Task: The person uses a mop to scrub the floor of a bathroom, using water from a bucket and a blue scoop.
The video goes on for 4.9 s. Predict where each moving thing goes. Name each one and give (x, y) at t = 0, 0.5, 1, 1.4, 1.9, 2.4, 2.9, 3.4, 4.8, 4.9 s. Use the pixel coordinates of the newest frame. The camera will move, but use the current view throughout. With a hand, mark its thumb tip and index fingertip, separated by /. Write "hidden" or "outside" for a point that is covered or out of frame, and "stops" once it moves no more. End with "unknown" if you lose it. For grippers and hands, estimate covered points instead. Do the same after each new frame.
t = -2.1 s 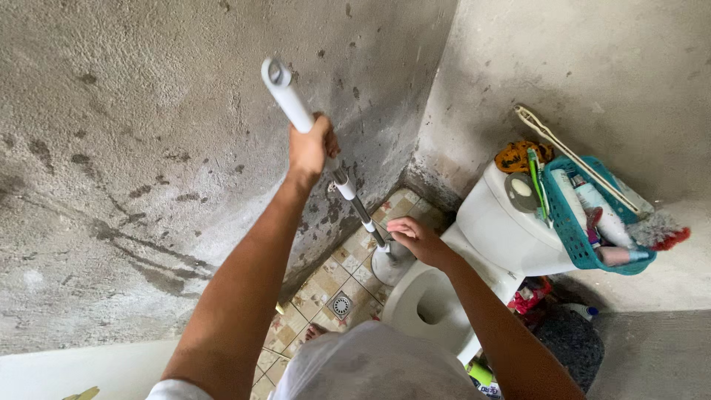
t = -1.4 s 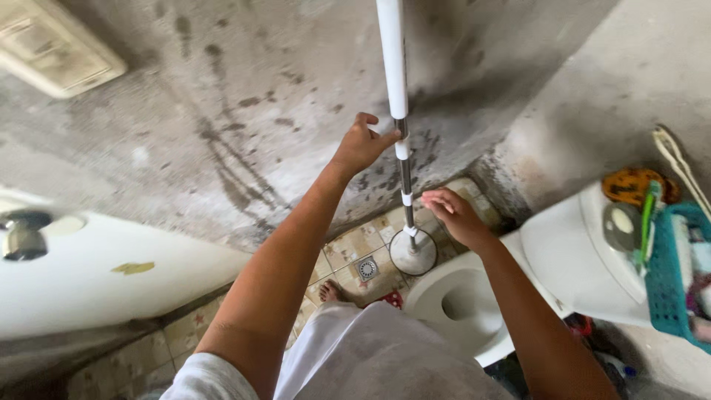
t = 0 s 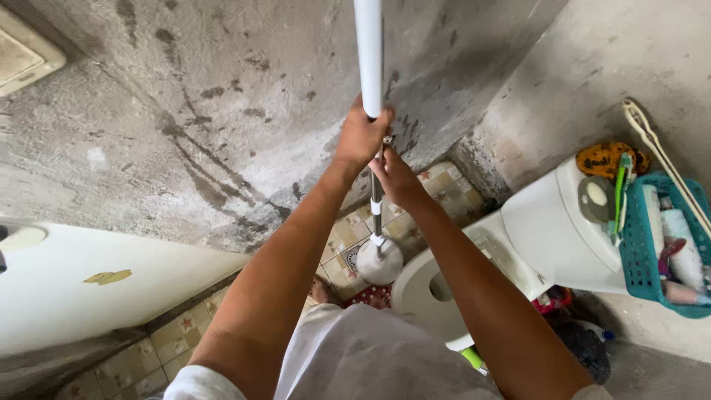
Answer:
spin mop with white and steel handle: (375, 178) (329, 192) (321, 203) (291, 189) stops
left hand: (388, 111)/(381, 102) (341, 160)/(309, 150) (319, 186)/(294, 163) (249, 187)/(240, 153) (236, 221)/(249, 208) (276, 289)/(289, 283) outside outside outside outside
right hand: (372, 160)/(377, 161) (350, 223)/(353, 220) (343, 204)/(341, 200) (382, 225)/(385, 213) (392, 349)/(400, 333) outside outside outside outside outside

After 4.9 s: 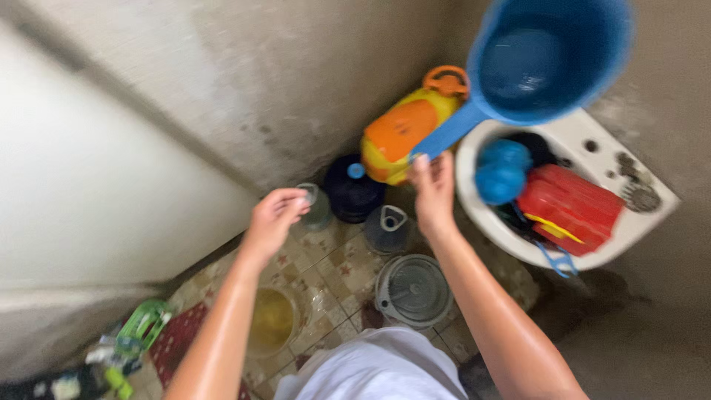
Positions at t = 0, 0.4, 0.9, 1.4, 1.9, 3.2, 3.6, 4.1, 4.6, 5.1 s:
blue plastic water scoop: (539, 61) (114, 179) (152, 283) (189, 234) (175, 254) outside outside outside outside outside
left hand: (298, 200)/(304, 195) (175, 235)/(172, 223) (166, 310)/(157, 306) (201, 260)/(196, 256) (172, 286)/(172, 287) outside outside outside outside unknown
right hand: (421, 159)/(423, 151) (204, 282)/(199, 265) (194, 246)/(202, 241) (209, 227)/(211, 225) (201, 237)/(204, 236) outside outside outside outside outside

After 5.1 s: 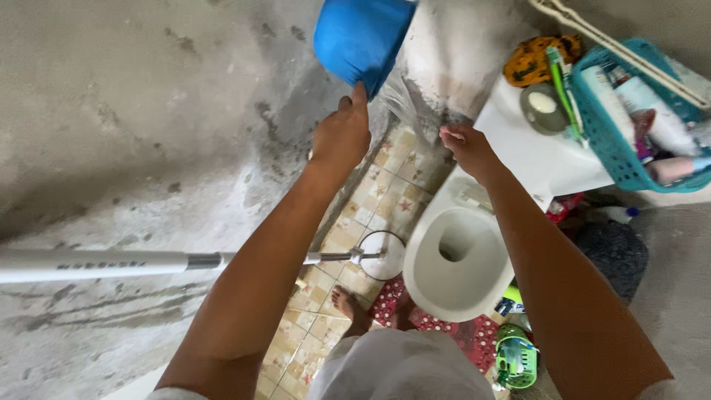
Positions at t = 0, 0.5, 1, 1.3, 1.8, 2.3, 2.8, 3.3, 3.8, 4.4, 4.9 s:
spin mop with white and steel handle: (226, 261) (226, 261) (226, 261) (226, 261) (226, 261) (226, 261) (226, 261) (245, 286) (358, 334) outside outside
blue plastic water scoop: (361, 39) (360, 118) (438, 231) (423, 340) outside outside stops
left hand: (357, 130)/(356, 81) (347, 197)/(339, 166) (378, 287)/(383, 275) (382, 384)/(386, 371) outside outside (194, 332)/(187, 296) (271, 256)/(264, 233) (371, 312)/(370, 293) outside outside
right hand: (444, 136)/(442, 132) (437, 183)/(438, 176) (451, 302)/(453, 292) outside/(445, 399) outside outside outside outside outside outside outside

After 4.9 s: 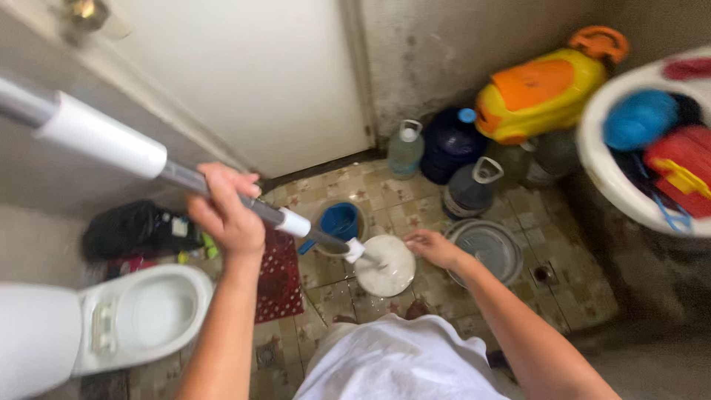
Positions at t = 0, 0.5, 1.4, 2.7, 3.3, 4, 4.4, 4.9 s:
spin mop with white and steel handle: (239, 200) (398, 157) (576, 268) (627, 296) (702, 366) outside outside (585, 339)
left hand: (216, 174)/(231, 180) (463, 105)/(450, 111) (709, 347)/(687, 336) (658, 338)/(641, 318) outside outside outside outside
right hand: (407, 244)/(403, 238) (449, 262)/(464, 248) (514, 331)/(515, 332) (576, 388)/(570, 390) outside outside outside (571, 343)/(603, 342)

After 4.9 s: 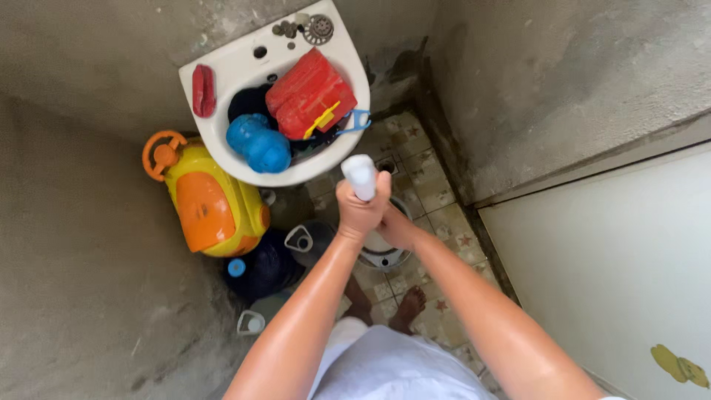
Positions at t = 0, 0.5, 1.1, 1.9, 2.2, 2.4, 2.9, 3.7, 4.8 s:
spin mop with white and steel handle: (366, 202) (373, 195) (346, 170) (361, 163) (363, 171) (365, 195) (376, 186) (361, 147) (352, 206)
left hand: (388, 170)/(378, 185) (397, 167)/(381, 188) (360, 53)/(345, 99) (388, 56)/(371, 88) (382, 134)/(370, 151) (386, 159)/(375, 174) (396, 161)/(385, 174) (393, 48)/(378, 78) (368, 177)/(357, 162)
right hand: (369, 221)/(361, 197) (375, 217)/(363, 200) (336, 166)/(331, 147) (352, 156)/(356, 108) (368, 201)/(360, 176) (372, 208)/(361, 190) (382, 208)/(373, 197) (370, 169)/(361, 153) (350, 220)/(344, 194)

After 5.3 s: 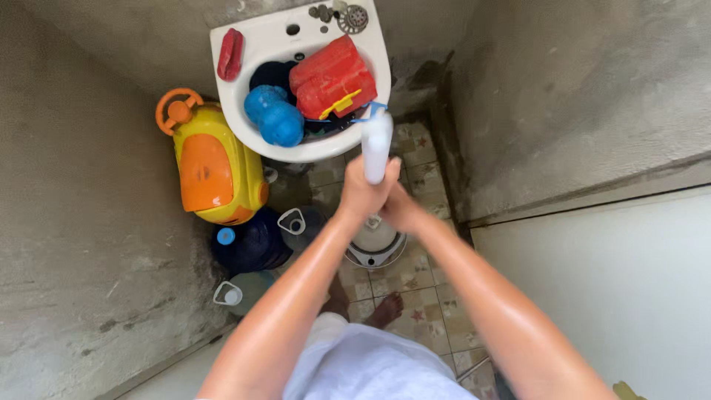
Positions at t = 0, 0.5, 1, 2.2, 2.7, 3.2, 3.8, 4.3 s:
spin mop with white and steel handle: (374, 187) (386, 172) (389, 142) (390, 194) (406, 184) (487, 249) (571, 250) (570, 292)
left hand: (400, 158)/(390, 164) (414, 150)/(405, 146) (430, 68)/(412, 83) (414, 190)/(407, 182) (416, 196)/(412, 180) (653, 200)/(629, 170) (624, 290)/(616, 265) (695, 370)/(665, 365)
right hand: (370, 201)/(361, 174) (379, 196)/(372, 177) (390, 153)/(383, 125) (432, 240)/(434, 233) (467, 280)/(466, 269) (458, 237)/(485, 217) (511, 258)/(540, 241) (498, 330)/(520, 313)

